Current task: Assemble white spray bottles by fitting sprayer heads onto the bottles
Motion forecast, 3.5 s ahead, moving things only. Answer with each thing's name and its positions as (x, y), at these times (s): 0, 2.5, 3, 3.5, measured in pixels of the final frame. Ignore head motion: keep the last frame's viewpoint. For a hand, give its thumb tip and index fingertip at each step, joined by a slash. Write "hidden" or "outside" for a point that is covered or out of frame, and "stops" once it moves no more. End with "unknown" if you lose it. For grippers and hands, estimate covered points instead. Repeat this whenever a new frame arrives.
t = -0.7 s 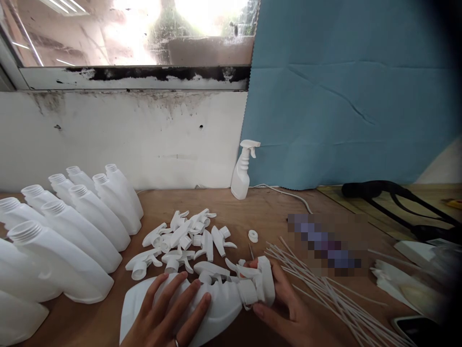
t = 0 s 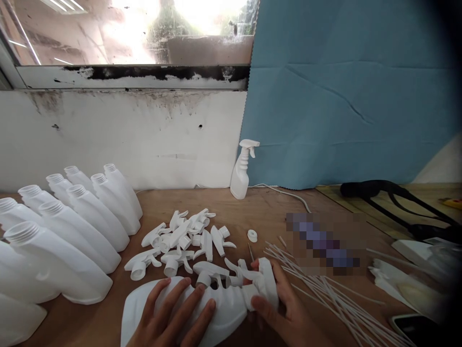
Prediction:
white plastic bottle: (186, 312) (227, 300) (223, 296) (230, 185)
white trigger sprayer head: (261, 286) (306, 264) (295, 222) (232, 152)
right hand: (252, 289)/(249, 270) (306, 280)/(269, 261) (248, 338)/(238, 302) (231, 187)/(235, 182)

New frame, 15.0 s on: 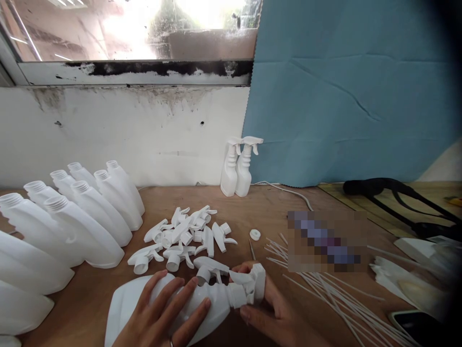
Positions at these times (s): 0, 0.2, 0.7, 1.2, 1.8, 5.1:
white plastic bottle: (170, 308) (170, 308) (171, 309) (174, 312) (177, 316) (217, 177)
white trigger sprayer head: (249, 286) (250, 287) (251, 288) (253, 289) (258, 287) (218, 146)
left hand: (190, 326)/(209, 303) (193, 328)/(210, 304) (194, 332)/(212, 306) (193, 334)/(213, 309) (201, 345)/(218, 315) unknown
right hand: (244, 306)/(235, 278) (243, 293)/(238, 272) (241, 296)/(239, 278) (240, 294)/(239, 274) (242, 290)/(241, 268) (232, 200)/(234, 197)

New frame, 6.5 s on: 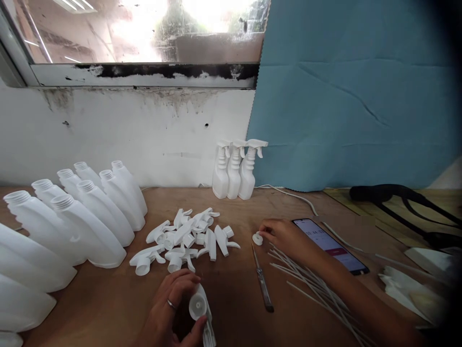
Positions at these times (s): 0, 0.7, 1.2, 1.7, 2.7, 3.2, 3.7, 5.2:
white trigger sprayer head: (202, 312) (207, 317) (210, 325) (211, 326) (215, 322) (216, 322) (216, 318) (209, 320)
small white round gasket: (257, 237) (202, 308) (207, 315) (205, 314) (206, 313) (207, 316) (208, 314) (208, 319)
thin white dip tube: hidden hidden hidden hidden hidden hidden (322, 245) (215, 252)
left hand: (199, 309)/(198, 291) (212, 331)/(199, 300) (212, 344)/(211, 311) (209, 342)/(211, 323) (212, 330)/(212, 312) (211, 330)/(211, 316) (211, 329)/(213, 301) (215, 336)/(218, 310)
right hand: (260, 230)/(261, 239) (215, 322)/(200, 316) (216, 319)/(210, 319) (215, 328)/(210, 326) (261, 260)/(263, 267) (287, 236)/(287, 233) (289, 206)/(287, 199) (208, 310)/(221, 319)

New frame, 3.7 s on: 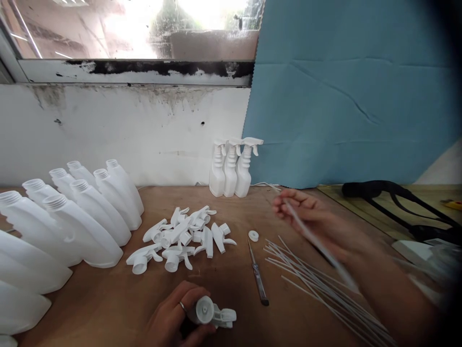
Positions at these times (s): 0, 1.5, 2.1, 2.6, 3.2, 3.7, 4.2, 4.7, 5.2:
white plastic bottle: (86, 232) (86, 232) (86, 232) (86, 232) (151, 256) (155, 264) (172, 276) stops
white trigger sprayer head: (214, 313) (206, 315) (194, 287) (280, 202) (353, 178) (327, 185) (236, 238) (235, 242) (234, 245)
small white round gasket: (205, 309) (205, 314) (179, 288) hidden hidden hidden hidden hidden hidden
thin white dip tube: (314, 239) (211, 249) (141, 260) (207, 217) (269, 212) (262, 228) hidden hidden hidden
left hand: (208, 324)/(209, 297) (211, 330)/(215, 305) (191, 302)/(187, 278) (109, 236)/(49, 223) (148, 270)/(150, 251) (151, 278)/(159, 260) (159, 294)/(181, 277) (162, 294)/(185, 278) (163, 295)/(184, 279)
right hand: (283, 203)/(282, 196) (205, 305)/(218, 314) (203, 307)/(205, 288) (288, 195)/(283, 188) (361, 167)/(361, 173) (334, 171)/(323, 170) (240, 228)/(244, 231) (226, 254)/(228, 234) (222, 261)/(227, 237)

